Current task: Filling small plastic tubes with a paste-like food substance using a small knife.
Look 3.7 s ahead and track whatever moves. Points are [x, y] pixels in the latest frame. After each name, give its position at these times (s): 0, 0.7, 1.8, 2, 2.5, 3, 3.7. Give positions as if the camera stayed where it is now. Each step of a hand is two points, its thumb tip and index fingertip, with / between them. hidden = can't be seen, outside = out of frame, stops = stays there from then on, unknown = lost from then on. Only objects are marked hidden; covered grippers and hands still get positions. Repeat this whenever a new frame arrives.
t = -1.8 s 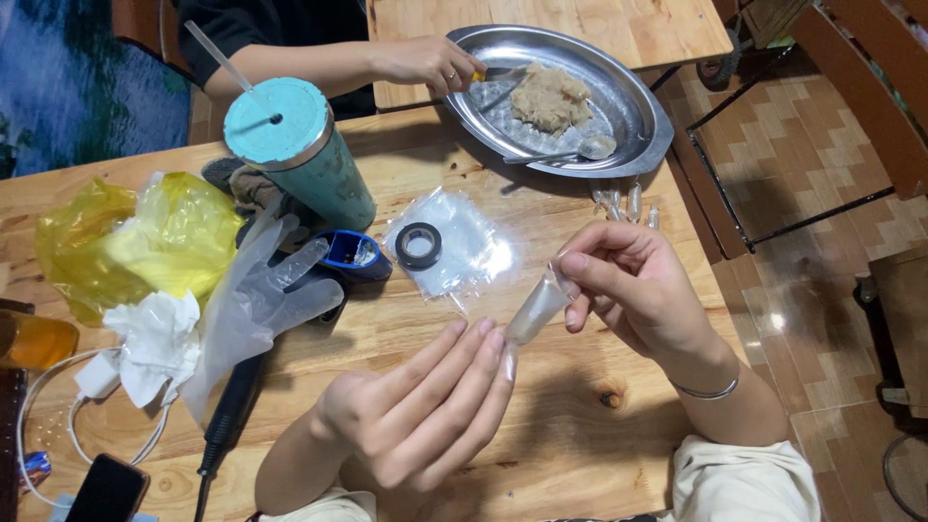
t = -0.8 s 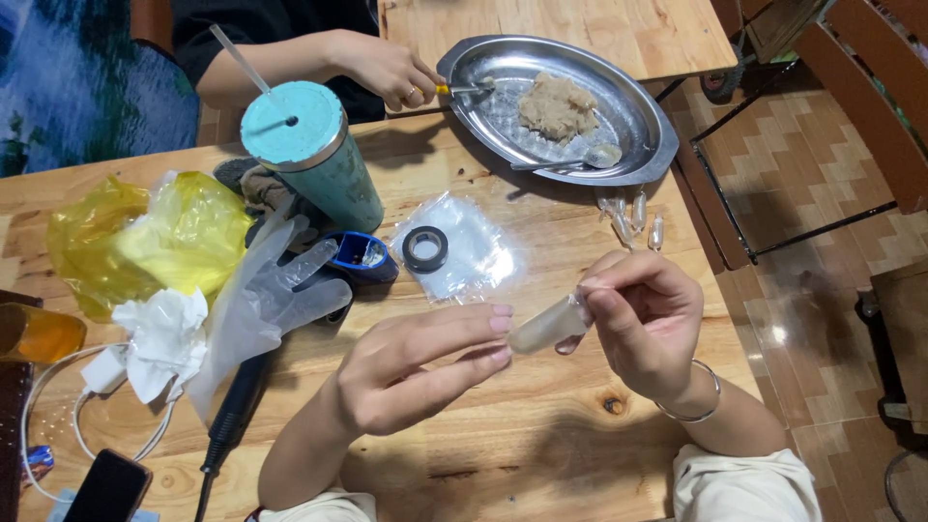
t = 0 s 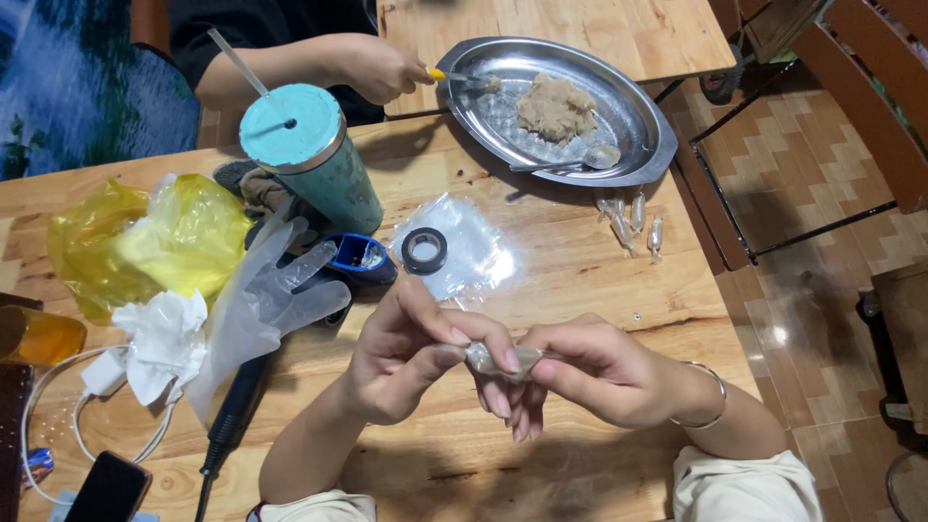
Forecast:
paste candy wrapped in clear plastic: [503, 361] [492, 251] hidden hidden [611, 321] [597, 346] [583, 328]
left hand: [443, 349]/[447, 339] [454, 244]/[452, 243] [472, 512]/[476, 504] [484, 472]/[489, 482] [565, 341]/[562, 316] [553, 345]/[565, 349] [553, 403]/[569, 417]
right hand: [538, 370]/[512, 392] [527, 257]/[512, 258] unknown

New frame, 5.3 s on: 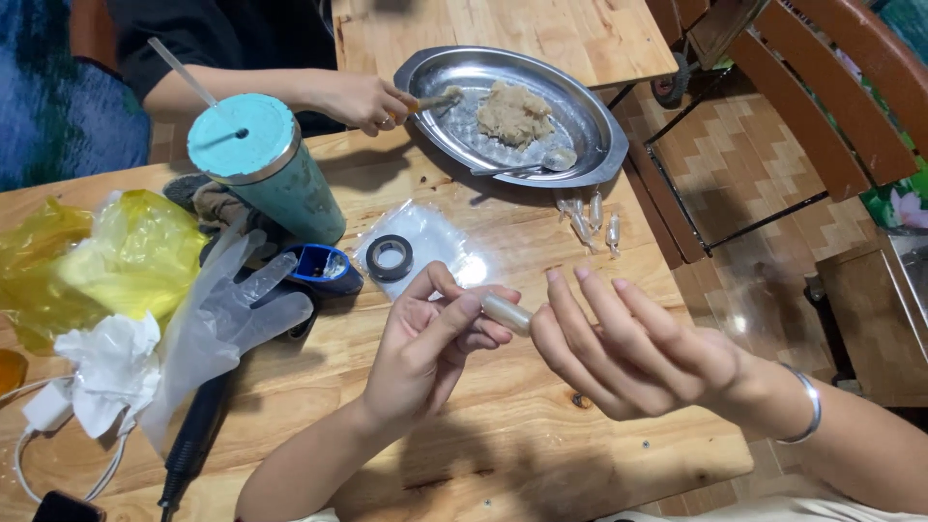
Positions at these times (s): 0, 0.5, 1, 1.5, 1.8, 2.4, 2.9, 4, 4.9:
paste candy wrapped in clear plastic: [506, 312] [512, 306] [520, 300] [528, 293] [515, 292] [507, 256] [489, 268] [485, 285] [467, 269]
left hand: [472, 301]/[459, 309] [511, 453]/[513, 442] [523, 441]/[539, 436] [497, 362]/[469, 287] [480, 325]/[486, 319] [471, 303]/[482, 292] [457, 323]/[468, 303] [448, 351]/[447, 316] [438, 320]/[457, 298]
right hand: [550, 338]/[541, 309] [535, 464]/[514, 441] [532, 475]/[503, 464] [569, 300]/[532, 269] [552, 272]/[517, 264] [545, 234]/[512, 236] [516, 240]/[486, 257] [513, 262]/[485, 278] [490, 247]/[470, 274]

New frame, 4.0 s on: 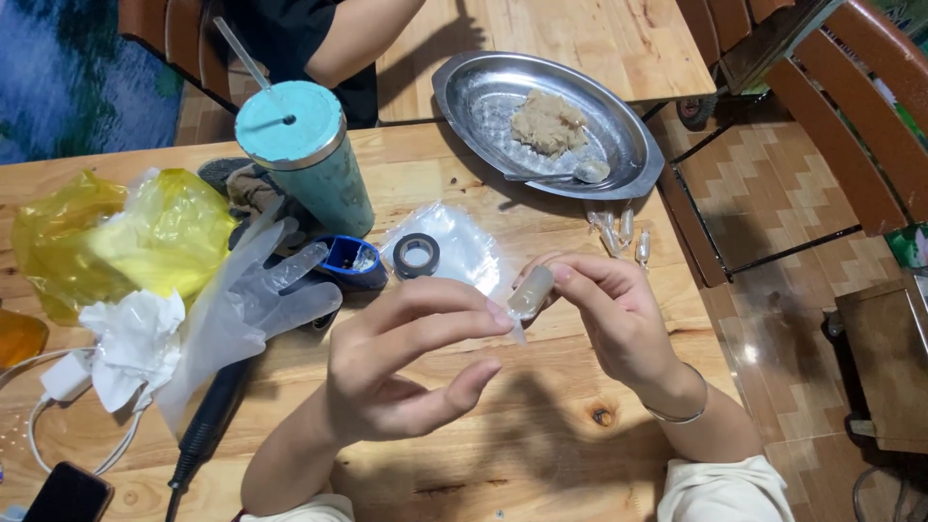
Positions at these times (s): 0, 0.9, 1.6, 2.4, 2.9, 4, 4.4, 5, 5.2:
paste candy wrapped in clear plastic: [531, 291] [512, 274] [530, 291] [538, 353] [541, 295] [553, 325] [554, 336] [548, 345] [547, 348]
left hand: [494, 357]/[498, 321] [485, 323]/[504, 303] [497, 336]/[504, 322] [490, 381]/[492, 380] [496, 294]/[486, 295] [521, 353]/[519, 308] [496, 362]/[489, 298] [497, 364]/[510, 352] [498, 373]/[519, 355]
right hand: [556, 271]/[523, 285] [533, 254]/[508, 279] [557, 269]/[546, 302] [561, 341]/[546, 338] [593, 298]/[583, 282] [544, 351]/[550, 298] [549, 348]/[552, 314] [567, 346]/[565, 346] [564, 352]/[561, 348]

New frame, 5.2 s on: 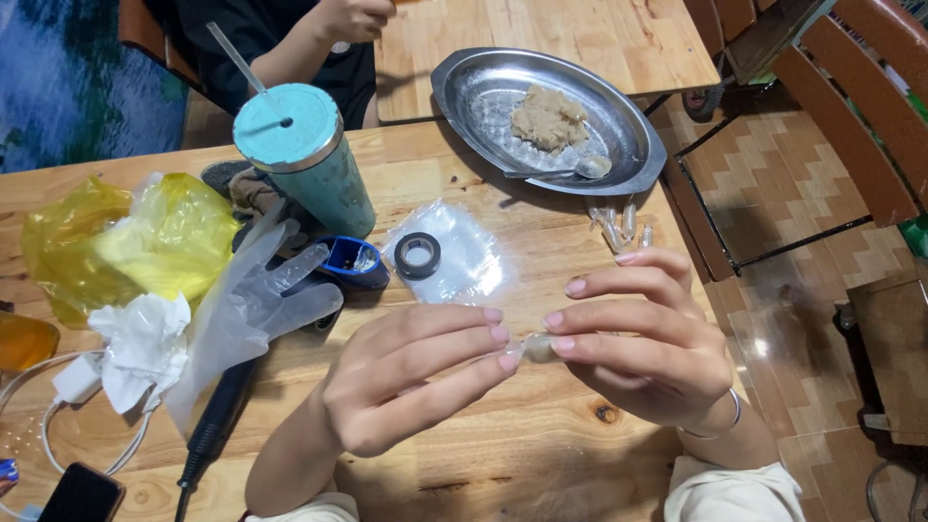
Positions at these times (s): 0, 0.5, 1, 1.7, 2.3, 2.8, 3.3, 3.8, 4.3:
paste candy wrapped in clear plastic: [541, 348] [548, 353] [531, 347] [543, 354] [547, 344] [554, 344] [552, 369] [541, 345] hidden
left hand: [489, 374]/[511, 356] [489, 392]/[510, 366] [499, 354]/[504, 340] [501, 360]/[527, 363] [500, 370]/[519, 353] [527, 377]/[537, 345] [532, 363]/[519, 369] [528, 348]/[510, 349] [509, 278]/[500, 306]
right hand: [559, 351]/[556, 347] [535, 386]/[535, 327] [537, 351]/[531, 331] [546, 355]/[543, 339] [530, 364]/[529, 330] [537, 363]/[531, 331] [546, 401]/[530, 362] [533, 354]/[536, 336] [534, 283]/[516, 274]

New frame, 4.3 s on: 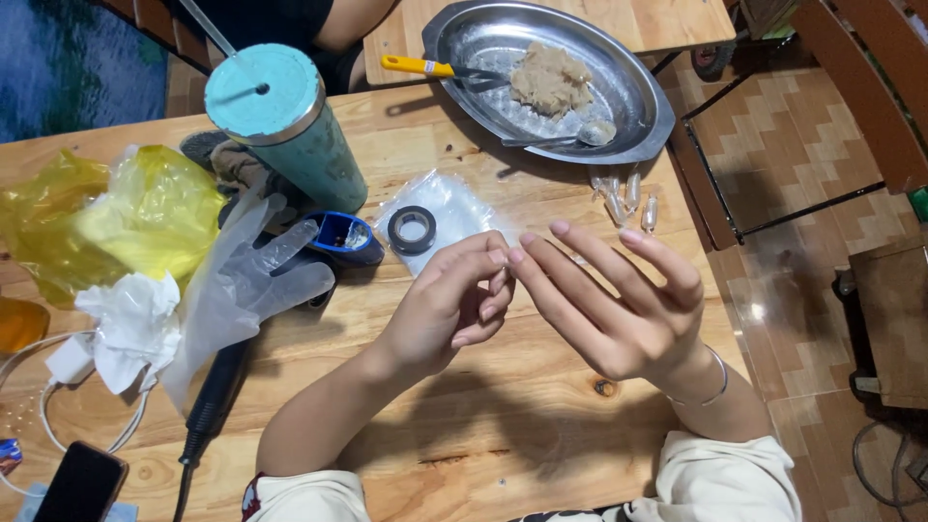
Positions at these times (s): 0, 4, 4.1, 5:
right hand: [531, 262]/[512, 252] [629, 197]/[652, 198] [629, 198]/[649, 203] [623, 199]/[638, 176]

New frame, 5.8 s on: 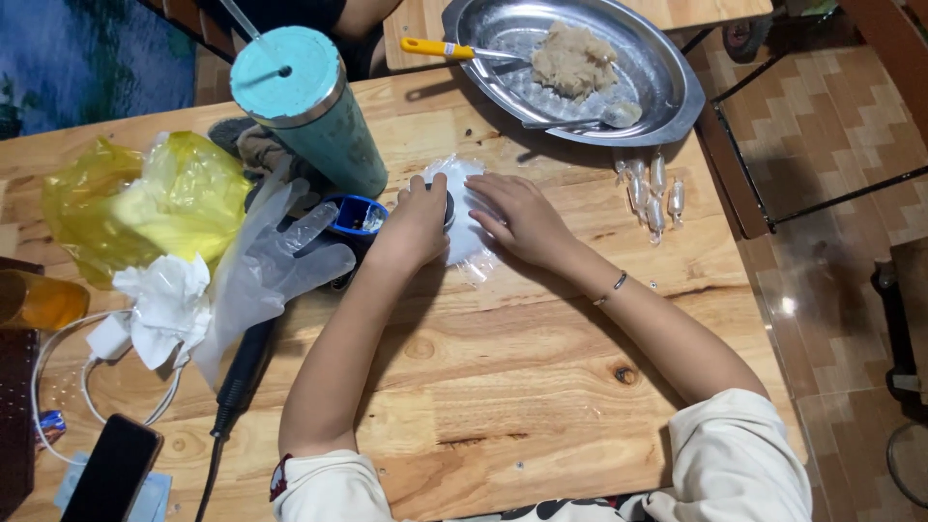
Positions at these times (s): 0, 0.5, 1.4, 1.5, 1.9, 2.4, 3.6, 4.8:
black tape roll: [439, 209] [421, 194] [451, 212] [453, 213] [450, 210] [443, 204] stops
clear plastic wrapper sheet: hidden [465, 215] [517, 113] [516, 110] [528, 196] [539, 260] [510, 294] [538, 317]
left hand: [441, 238]/[438, 186] [423, 226]/[421, 160] [450, 238]/[454, 189] [473, 247]/[455, 178] [493, 207]/[507, 199] [472, 265]/[486, 250] [460, 298]/[464, 279] [477, 313]/[484, 306]
right hand: [475, 215]/[463, 182] [467, 220]/[465, 209] [546, 142]/[545, 129] [548, 140]/[550, 127] [550, 222]/[607, 129] [541, 319]/[516, 280] [517, 346]/[496, 349] [574, 350]/[576, 264]

